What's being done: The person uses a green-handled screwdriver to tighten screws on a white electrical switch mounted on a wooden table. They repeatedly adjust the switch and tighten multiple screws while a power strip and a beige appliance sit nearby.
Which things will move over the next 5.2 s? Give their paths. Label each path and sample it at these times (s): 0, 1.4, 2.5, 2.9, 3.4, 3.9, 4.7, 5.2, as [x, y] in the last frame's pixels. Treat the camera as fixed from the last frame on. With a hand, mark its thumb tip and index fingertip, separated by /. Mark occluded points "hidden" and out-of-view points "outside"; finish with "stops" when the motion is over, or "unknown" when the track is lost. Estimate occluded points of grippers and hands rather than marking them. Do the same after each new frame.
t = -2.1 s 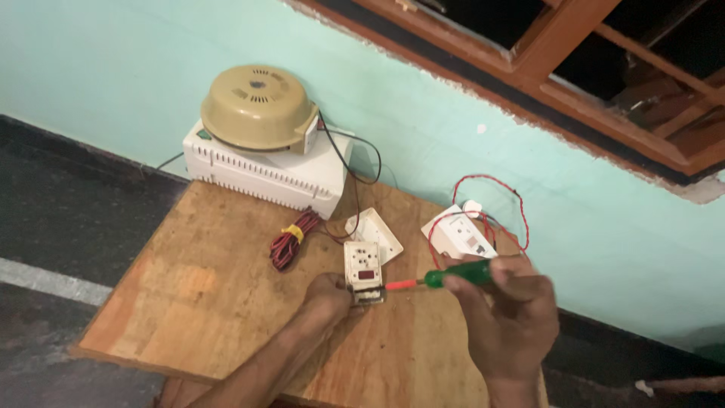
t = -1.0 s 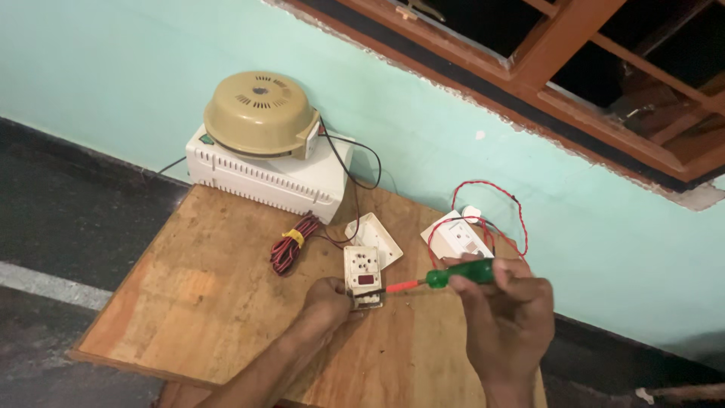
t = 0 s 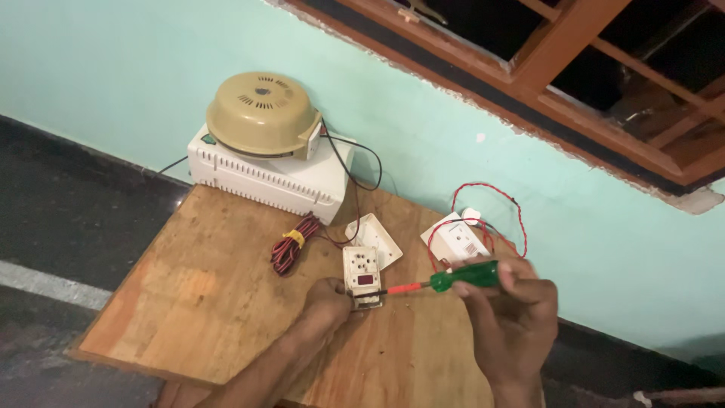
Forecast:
green-handled screwdriver: [434, 282] [439, 282] [462, 217] [445, 226] [436, 221] [427, 239] [431, 230] [433, 232]
white switch and socket faceplate: [362, 277] [370, 278] [374, 267] stops
left hand: [357, 298]/[358, 294] [357, 256]/[359, 249] [359, 259]/[361, 252] [359, 263]/[358, 257] [358, 265]/[361, 260] stops
right hand: [459, 287]/[497, 276] [377, 273]/[375, 249] [494, 201]/[530, 175] [474, 216]/[506, 196] [472, 218]/[499, 196] [457, 253]/[483, 227] [476, 229]/[495, 206] [462, 235]/[494, 213]

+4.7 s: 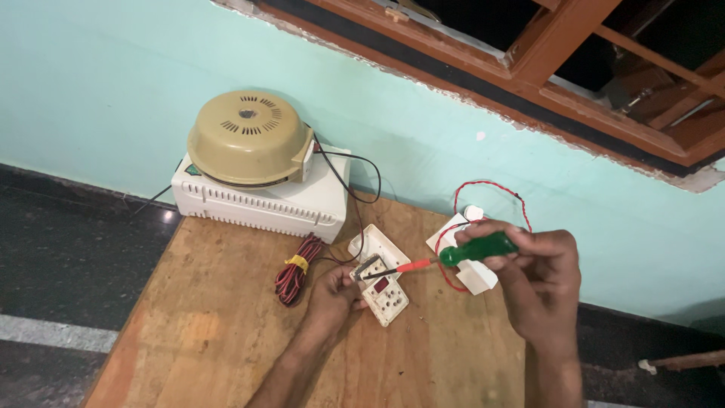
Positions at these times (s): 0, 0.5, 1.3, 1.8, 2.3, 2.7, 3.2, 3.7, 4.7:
green-handled screwdriver: [443, 258] [444, 260] [498, 311] [466, 337] stops
white switch and socket faceplate: [379, 289] [378, 287] [371, 290] [348, 301] [406, 265] [393, 274] [383, 290] [392, 282] [398, 296]
white switch back box: [379, 246] [379, 246] [379, 246] [385, 278] [382, 281] [382, 299] [372, 301] [376, 286] [366, 295]
left hand: [363, 282]/[364, 277] [362, 282]/[363, 278] [354, 284]/[356, 269] [324, 293]/[330, 289] [367, 260]/[365, 248] [351, 304]/[358, 285] [354, 305]/[358, 292] [328, 273]/[330, 275] [374, 283]/[378, 267]
right hand: [493, 254]/[514, 231] [477, 260]/[513, 239] [488, 253]/[487, 214] [403, 284]/[408, 258] [398, 286]/[403, 233] [385, 299]/[388, 246] [385, 339]/[380, 254] [389, 325]/[385, 245] [388, 356]/[387, 247]

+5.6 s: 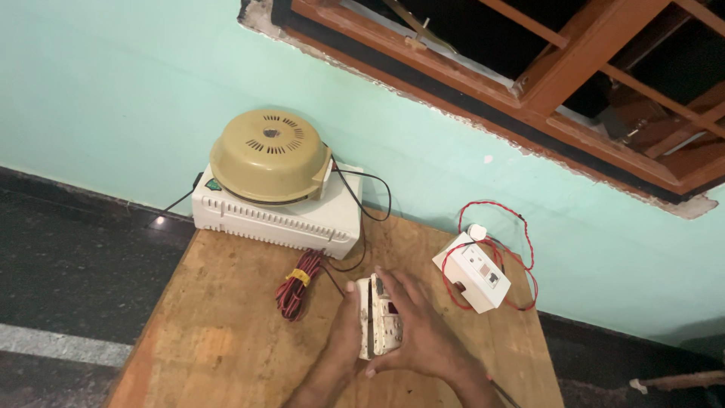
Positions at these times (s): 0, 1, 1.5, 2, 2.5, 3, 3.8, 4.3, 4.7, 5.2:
green-handled screwdriver: [493, 384] [493, 384] [493, 384] [493, 384] [493, 384] [493, 384] [493, 384] [493, 384] [493, 384] [469, 344]
white switch and socket faceplate: [385, 316] [375, 316] [381, 310] [389, 309] [356, 344] [377, 340] [374, 330] [372, 331] [375, 323] [373, 319]
white switch back box: [366, 318] [365, 316] [375, 311] [387, 312] [358, 351] [379, 345] [375, 333] [374, 334] [377, 326] hidden
left hand: [351, 284]/[385, 287] [348, 285]/[379, 284] [372, 284]/[385, 286] [363, 316]/[365, 310] [328, 340]/[324, 326] [376, 365]/[372, 323] [386, 350]/[382, 315] [388, 353]/[382, 317] [383, 349]/[392, 311] [392, 338]/[399, 317]
right hand: [367, 375]/[381, 267] [355, 379]/[375, 269] [396, 318]/[388, 295] [401, 325]/[392, 314] [432, 365]/[431, 356] [419, 361]/[420, 354] [401, 344]/[399, 337] [397, 337]/[406, 331] [398, 334]/[401, 330] [436, 335]/[442, 325]

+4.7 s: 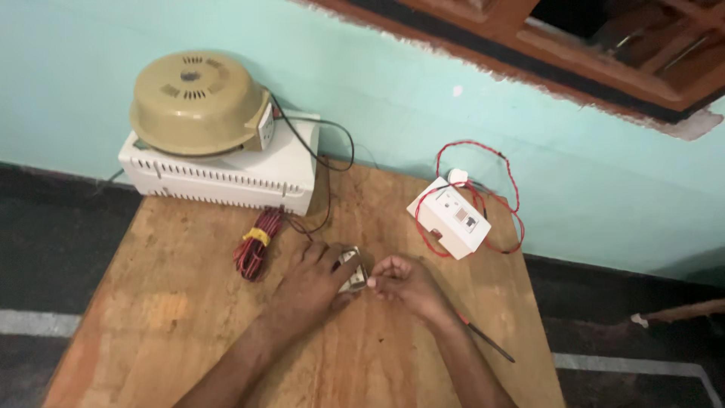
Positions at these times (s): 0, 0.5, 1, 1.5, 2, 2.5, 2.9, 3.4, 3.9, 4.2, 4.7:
green-handled screwdriver: [466, 323] [433, 286] [478, 234] [466, 244] [458, 242] [444, 232] [420, 216] [431, 222] [432, 223] [435, 226] [437, 220]
left hand: [351, 299]/[357, 259] [360, 288]/[366, 265] [367, 285]/[352, 241] [366, 283]/[354, 241] [366, 283]/[351, 242] [367, 284]/[352, 244] [367, 282]/[352, 244] stops
right hand: [371, 284]/[376, 280] [412, 283]/[418, 272] [497, 233]/[565, 184] [486, 246]/[548, 201] [480, 239]/[534, 195] [462, 228]/[510, 181] [444, 205]/[470, 166] [454, 200]/[480, 184] [464, 197]/[484, 183] [469, 204]/[496, 193] [475, 198]/[501, 184]

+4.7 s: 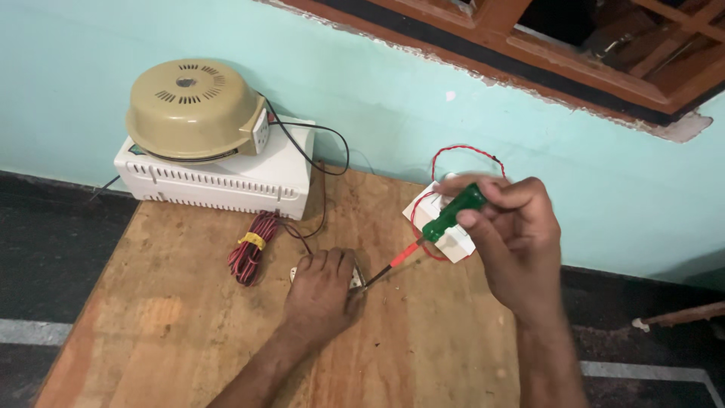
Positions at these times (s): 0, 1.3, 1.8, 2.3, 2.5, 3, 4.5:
green-handled screwdriver: [427, 235] [435, 238] [437, 239] [428, 250] [432, 249] [441, 242] [428, 238]
left hand: [357, 297]/[348, 258] [347, 306]/[348, 257] [349, 309]/[348, 261] [349, 304]/[346, 255] [349, 302]/[348, 254] [349, 307]/[347, 258] [378, 287]/[366, 286]
right hand: [463, 213]/[487, 200] [465, 213]/[500, 205] [466, 214]/[500, 209] [456, 229]/[488, 217] [463, 224]/[497, 213] [465, 224]/[504, 214] [458, 230]/[484, 202]

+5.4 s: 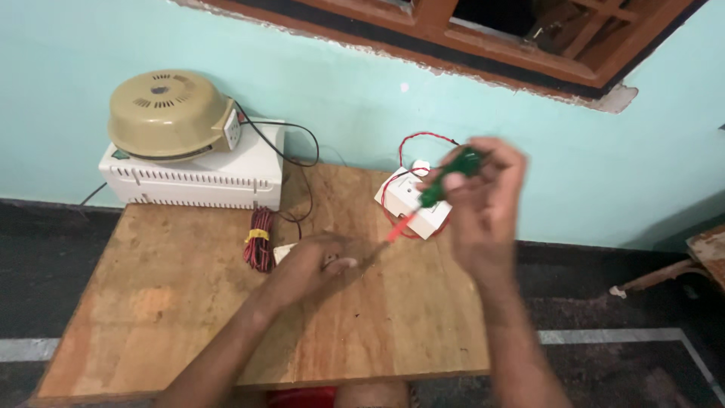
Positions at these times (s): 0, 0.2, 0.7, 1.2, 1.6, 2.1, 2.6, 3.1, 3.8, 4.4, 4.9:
green-handled screwdriver: [421, 204] [460, 257] [449, 286] [394, 238] [376, 231] [370, 232] [385, 169] [361, 151] [362, 158] [359, 153] [356, 157]
white switch back box: hidden [322, 271] [318, 262] [315, 258] [316, 256] [317, 258] [313, 256] [318, 266] stops
left hand: [350, 262]/[352, 249] [307, 268]/[309, 250] [301, 276]/[287, 245] [326, 275]/[318, 238] [324, 274]/[317, 237] [327, 275]/[318, 238] [323, 215]/[328, 201] [339, 221]/[344, 214] [338, 225]/[341, 219] stops
right hand: [448, 178]/[470, 149] [410, 238]/[413, 231] [390, 278]/[393, 273] [366, 240]/[370, 242] [336, 227]/[338, 229] [336, 233]/[339, 235] [397, 99]/[387, 119] [390, 83]/[380, 105] [394, 93]/[380, 117] [375, 118]/[391, 106] [377, 131]/[386, 122]

